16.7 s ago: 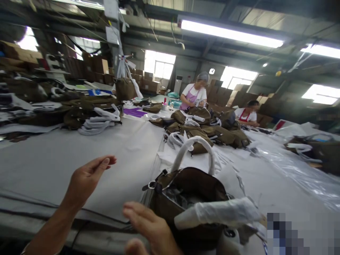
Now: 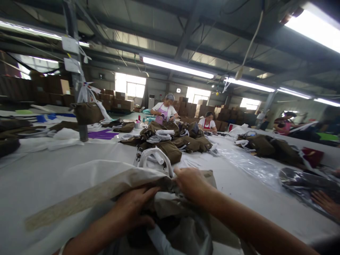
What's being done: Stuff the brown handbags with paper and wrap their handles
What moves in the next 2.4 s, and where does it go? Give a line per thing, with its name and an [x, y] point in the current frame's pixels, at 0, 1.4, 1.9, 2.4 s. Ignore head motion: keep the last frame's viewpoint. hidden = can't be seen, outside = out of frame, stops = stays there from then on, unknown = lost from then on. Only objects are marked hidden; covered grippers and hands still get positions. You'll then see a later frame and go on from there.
brown handbag with wrapped handles: [170, 220] hidden hidden [151, 213]
sheet of stuffing paper: [149, 195] hidden hidden [148, 220]

